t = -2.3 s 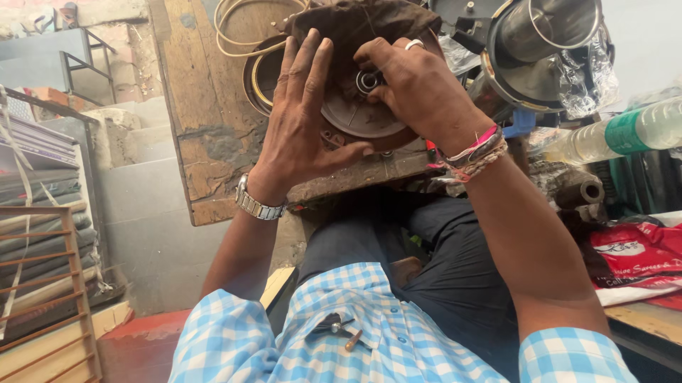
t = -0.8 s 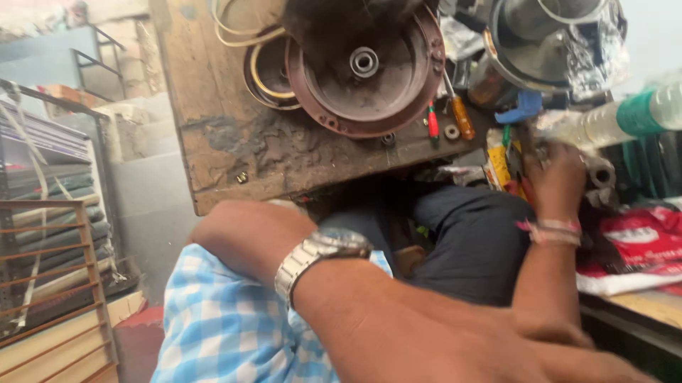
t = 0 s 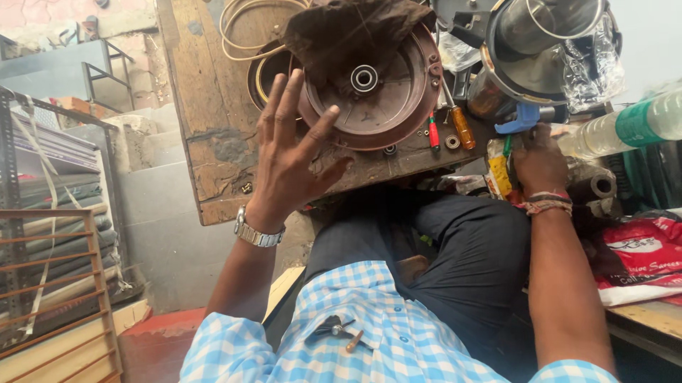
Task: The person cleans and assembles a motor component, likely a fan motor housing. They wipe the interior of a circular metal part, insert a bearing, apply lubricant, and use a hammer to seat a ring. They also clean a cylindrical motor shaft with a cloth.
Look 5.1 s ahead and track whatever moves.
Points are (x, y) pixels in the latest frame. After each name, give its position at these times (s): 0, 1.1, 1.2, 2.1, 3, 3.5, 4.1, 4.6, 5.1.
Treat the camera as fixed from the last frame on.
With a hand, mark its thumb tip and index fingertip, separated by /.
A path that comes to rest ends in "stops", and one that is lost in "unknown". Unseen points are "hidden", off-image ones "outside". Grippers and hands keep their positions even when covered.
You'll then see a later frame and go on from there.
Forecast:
wooden-handled ball-peen hammer: hidden (375, 74) (373, 83) (458, 78) (371, 97) (373, 72) (378, 101) (523, 151) (543, 185)
left hand: (350, 161)/(339, 109) (364, 159)/(340, 128) (364, 159)/(340, 128) (366, 160)/(342, 128) (359, 159)/(339, 127) (362, 158)/(341, 123) (362, 157)/(341, 122) (361, 164)/(339, 124) (341, 110)/(345, 73)
right hand: (515, 145)/(539, 127) (418, 117)/(426, 50) (412, 121)/(413, 60) (473, 102)/(493, 36) (410, 133)/(407, 71) (412, 124)/(398, 74) (406, 126)/(405, 60) (534, 187)/(562, 144) (552, 204)/(558, 189)

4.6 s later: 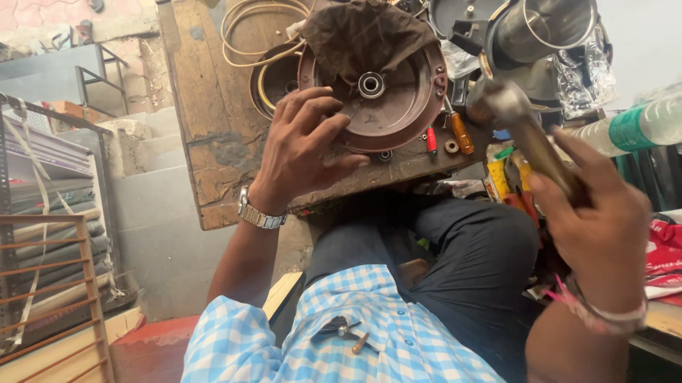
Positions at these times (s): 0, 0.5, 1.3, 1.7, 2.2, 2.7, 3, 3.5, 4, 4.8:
dirty brown cloth: (362, 36) (363, 37) (400, 28) (411, 24) (405, 23) (362, 41) (362, 51) (360, 81) (351, 90) (368, 76)
wooden-handled ball-peen hammer: (530, 136) (540, 183) (575, 202) stops
left hand: (365, 160)/(344, 120) (345, 108)/(349, 70) (341, 81)/(334, 61) (363, 81)/(361, 60) (354, 82)/(352, 61) (328, 75)/(322, 45) (358, 76)/(368, 38) (350, 68)/(341, 46) (340, 64)/(335, 49) (342, 59)/(338, 46)
right hand: (534, 181)/(561, 139) (548, 204)/(554, 190) (461, 166)/(465, 161) (534, 123)/(530, 116) (509, 127)/(515, 127) (497, 123)/(511, 118) (494, 122)/(507, 119) (496, 120)/(506, 113) (496, 121)/(503, 120) (511, 123)/(514, 120)

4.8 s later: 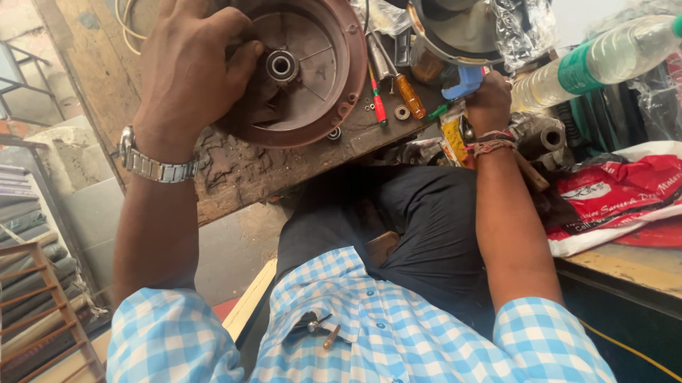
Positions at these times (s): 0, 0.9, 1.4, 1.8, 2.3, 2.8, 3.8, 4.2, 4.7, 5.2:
round maroon fan motor cover: (288, 67) (284, 69) (289, 66) (287, 72) (282, 74) (278, 80) (283, 77) stops
dirty brown cloth: (254, 90) (251, 99) (257, 98) (261, 104) (266, 108) (264, 116) (270, 107) (268, 107) (261, 100) (261, 102)
green-handled blade tool: hidden hidden (547, 74) (394, 60) (327, 101) (304, 94) (306, 82) (294, 65) (285, 63) (291, 69)
left hand: (252, 53)/(243, 38) (251, 54)/(239, 43) (260, 51)/(241, 44) (256, 55)/(235, 37) (259, 51)/(236, 45) (256, 53)/(236, 47) (261, 50)/(243, 45) (251, 40)/(236, 36) (255, 76)/(236, 55) (249, 67)/(233, 58)
right hand: (467, 83)/(470, 79) (448, 86)/(459, 77) (560, 81)/(559, 73) (394, 40)/(396, 17) (294, 57)/(301, 47) (281, 63)/(284, 45) (290, 76)/(287, 60) (304, 75)/(298, 71) (306, 70)/(293, 57) (299, 76)/(292, 67)

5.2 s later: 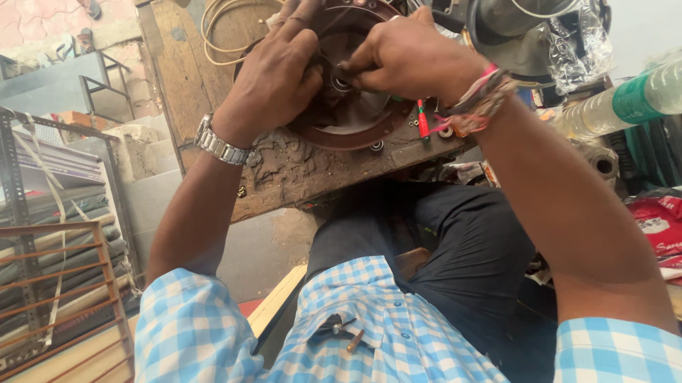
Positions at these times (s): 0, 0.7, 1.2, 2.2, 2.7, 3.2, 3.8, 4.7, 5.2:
round maroon fan motor cover: (344, 79) (345, 79) (344, 77) (342, 86) (339, 78) (339, 78) (339, 78) (267, 50) (359, 165)
dirty brown cloth: (320, 101) (315, 93) (318, 38) (334, 27) (244, 18) (155, 67) (204, 105) (223, 115) (223, 115)
green-handled blade tool: (350, 74) (350, 82) (347, 81) (340, 89) (395, 56) (504, 130) (451, 155) (502, 141) hidden
left hand: (315, 69)/(303, 60) (308, 56)/(297, 47) (309, 93)/(309, 78) (300, 51)/(300, 43) (249, 12)/(253, 4) (34, 55)/(43, 50) (224, 130)/(216, 111) (225, 90)/(210, 82) (298, 168)/(305, 163)
right hand: (356, 81)/(351, 73) (363, 84)/(343, 73) (360, 83)/(347, 77) (362, 89)/(346, 81) (400, 53)/(397, 44) (514, 116)/(520, 106) (458, 149)/(460, 140) (510, 136)/(524, 121) (413, 177)/(404, 160)

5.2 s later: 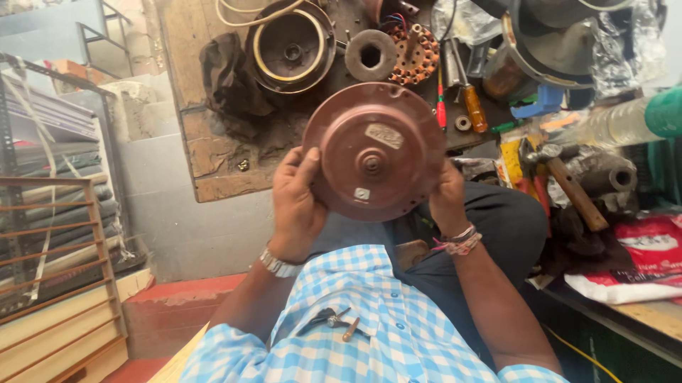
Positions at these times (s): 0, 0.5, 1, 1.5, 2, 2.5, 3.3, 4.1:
round maroon fan motor cover: (373, 152) (400, 155) (390, 160) (387, 192) (380, 191) (367, 161) (384, 155) (343, 150)
dirty brown cloth: (232, 85) (232, 85) (232, 85) (232, 85) (232, 85) (232, 85) (232, 85) (231, 100)
left hand: (310, 151)/(317, 147) (330, 145)/(354, 145) (349, 150)/(386, 151) (376, 186)/(388, 204) (349, 164)/(366, 215) (328, 143)/(371, 179) (346, 144)/(387, 163) (263, 177)/(344, 157)
right hand: (427, 169)/(419, 150) (461, 150)/(450, 130) (441, 155)/(429, 137) (393, 238)/(409, 150) (392, 221)/(408, 144) (423, 196)/(410, 209) (400, 211)/(395, 204) (283, 156)/(276, 142)

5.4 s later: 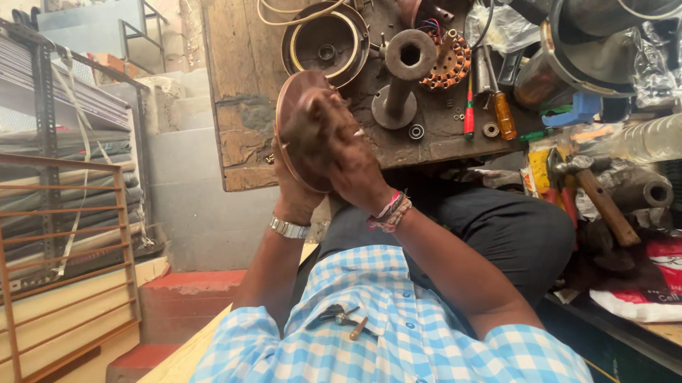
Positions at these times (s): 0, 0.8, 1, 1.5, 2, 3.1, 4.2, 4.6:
round maroon fan motor cover: (306, 132) (334, 148) (350, 122) (304, 114) (322, 157) (337, 146) (268, 96) (309, 111)
dirty brown cloth: (309, 126) (347, 65) (284, 176) (320, 157) (284, 77) (362, 77) (353, 171) (349, 166)
left hand: (270, 137)/(315, 107) (378, 176)/(341, 109) (354, 165)/(330, 110) (253, 125)/(285, 95) (309, 148)/(315, 110) (371, 150)/(342, 108) (228, 92)/(255, 64) (263, 110)/(301, 73)
right hand: (318, 151)/(316, 133) (343, 97)/(342, 80) (313, 191)/(303, 182) (323, 184)/(321, 161) (317, 108)/(314, 80) (369, 124)/(369, 99) (363, 181)/(359, 167) (359, 167)/(375, 112)

